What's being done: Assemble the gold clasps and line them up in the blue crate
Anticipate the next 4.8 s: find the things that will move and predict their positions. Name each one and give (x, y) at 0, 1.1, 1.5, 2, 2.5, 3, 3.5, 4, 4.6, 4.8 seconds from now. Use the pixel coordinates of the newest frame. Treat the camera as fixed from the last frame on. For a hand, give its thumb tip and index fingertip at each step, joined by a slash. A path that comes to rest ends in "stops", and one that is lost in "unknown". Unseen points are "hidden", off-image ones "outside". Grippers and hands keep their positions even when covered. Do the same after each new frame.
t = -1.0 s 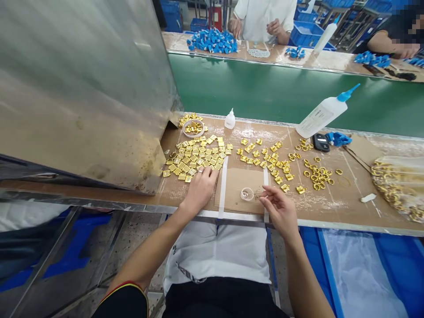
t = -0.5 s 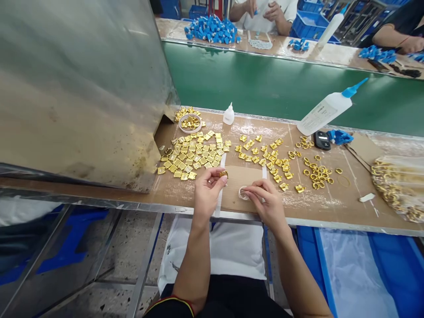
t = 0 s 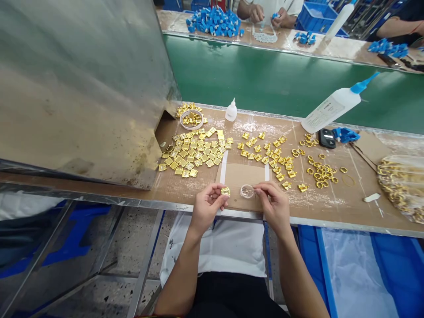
gold square clasp plate: (225, 191) (228, 197) stops
thin glue applicator stick: (252, 189) (234, 196) (232, 196) (232, 196) (232, 197) (233, 196) (249, 189) (251, 189) (235, 198) (234, 199)
left hand: (231, 194)/(226, 189) (233, 203)/(231, 196) stops
right hand: (257, 187)/(252, 191) (240, 195)/(234, 196) (237, 196)/(231, 198) (237, 196)/(230, 198) (237, 195)/(230, 198) (239, 195)/(232, 197) (256, 189)/(250, 191) (258, 188)/(253, 190) (241, 197)/(235, 199) (239, 198)/(232, 200)

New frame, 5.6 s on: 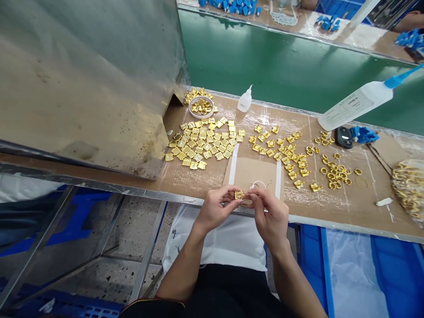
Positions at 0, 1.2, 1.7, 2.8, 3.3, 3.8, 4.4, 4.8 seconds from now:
gold square clasp plate: (238, 195) (238, 195) (239, 196) (239, 196) (239, 195) (237, 194) (202, 207) (109, 250)
thin glue applicator stick: (246, 195) (267, 188) (248, 196) (248, 195) (246, 194) (255, 192) hidden hidden
left hand: (243, 201)/(242, 193) (242, 202)/(241, 194) (243, 203)/(243, 195) (242, 202)/(242, 195) (243, 201)/(242, 194) (243, 199)/(239, 192) (200, 214)/(208, 198) (99, 262)/(127, 233)
right hand: (253, 193)/(246, 198) (274, 189)/(268, 190) (254, 194)/(248, 196) (254, 193)/(248, 197) (253, 193)/(244, 196) (266, 191)/(258, 190) (263, 198)/(269, 181) (31, 142)/(42, 129)

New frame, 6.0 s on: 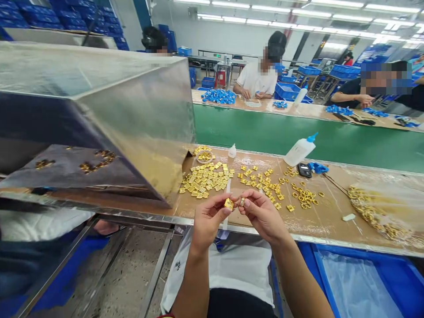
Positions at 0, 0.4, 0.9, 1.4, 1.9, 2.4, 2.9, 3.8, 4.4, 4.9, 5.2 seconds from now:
gold square clasp plate: (229, 204) (239, 205) (232, 206) (230, 210) (231, 212) (229, 213) (224, 209) (237, 211) (225, 210) (226, 214) (221, 211)
gold clasp ring: (242, 202) (244, 203) (234, 205) (232, 209) (233, 211) (230, 212) (229, 210) (238, 209) (228, 209) (228, 213) (225, 210)
left hand: (233, 208)/(231, 195) (243, 207)/(243, 198) (237, 209)/(238, 201) (233, 213)/(235, 205) (233, 214)/(236, 206) (233, 215)/(234, 208) (225, 210)/(229, 203) (236, 212)/(235, 209) (225, 197)/(228, 211) (225, 203)/(229, 213) (224, 198)/(224, 210)
right hand: (242, 201)/(241, 199) (243, 201)/(242, 200) (236, 205)/(232, 210) (231, 207)/(230, 213) (232, 210)/(234, 215) (231, 210)/(232, 219) (231, 211)/(230, 197) (241, 211)/(235, 212) (230, 205)/(228, 207) (230, 209)/(227, 213) (228, 210)/(227, 211)

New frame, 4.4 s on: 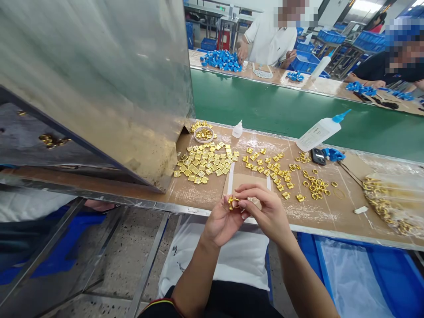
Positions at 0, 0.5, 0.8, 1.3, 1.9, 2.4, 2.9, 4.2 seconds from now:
gold square clasp plate: (231, 203) (232, 209) (225, 204) (230, 204) (230, 209) (230, 212) (231, 209) (276, 316)
gold clasp ring: (235, 202) (234, 208) (230, 204) (234, 203) (235, 209) (234, 212) (236, 209) (287, 316)
left hand: (231, 186)/(234, 204) (232, 197)/(236, 207) (229, 187)/(228, 202) (230, 191)/(236, 202) (232, 194)/(235, 206) (232, 199)/(237, 203) (235, 193)/(236, 199) (276, 265)/(280, 281)
right hand: (238, 199)/(234, 201) (238, 204)/(234, 210) (235, 205)/(234, 206) (240, 205)/(239, 208) (239, 208)/(239, 209) (238, 207)/(235, 211) (241, 209)/(239, 211) (268, 314)/(272, 297)

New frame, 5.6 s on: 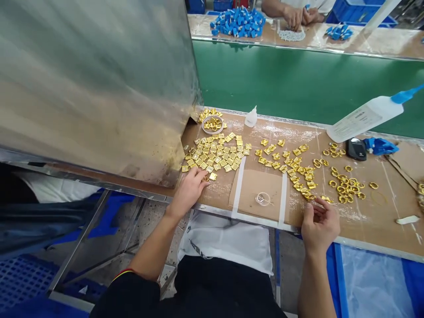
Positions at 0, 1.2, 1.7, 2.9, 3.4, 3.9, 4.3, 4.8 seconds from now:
thin glue applicator stick: hidden (271, 202) (260, 199) (262, 197) (264, 198) (265, 197) (268, 197) (274, 197)
gold square clasp plate: (205, 178) (222, 199) (227, 202) (241, 197) (230, 191) (240, 196) (241, 199) (246, 205)
left hand: (206, 181)/(210, 177) (220, 200)/(223, 198) (225, 203)/(231, 199) (242, 200)/(250, 195) (233, 194)/(227, 197) (243, 201)/(243, 195) (245, 205)/(244, 196) (250, 211)/(249, 204)
right hand: (309, 203)/(314, 198) (271, 209)/(271, 201) (263, 198)/(257, 199) (266, 196)/(260, 196) (269, 196)/(263, 197) (269, 195)/(262, 197) (273, 195)/(267, 197) (285, 195)/(278, 195)

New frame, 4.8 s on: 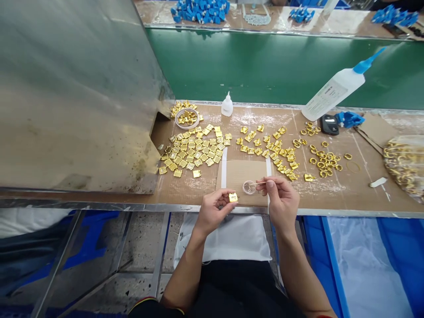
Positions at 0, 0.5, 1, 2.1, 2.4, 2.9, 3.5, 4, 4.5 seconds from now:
thin glue applicator stick: (258, 183) (243, 196) (239, 198) (239, 198) (239, 197) (239, 197) (252, 186) (248, 196) (242, 197)
right hand: (268, 179)/(262, 181) (249, 195)/(244, 195) (245, 196)/(239, 197) (244, 196)/(238, 196) (244, 195)/(238, 195) (247, 195)/(240, 195) (258, 185)/(251, 187) (257, 192)/(252, 193) (247, 195)/(242, 197)

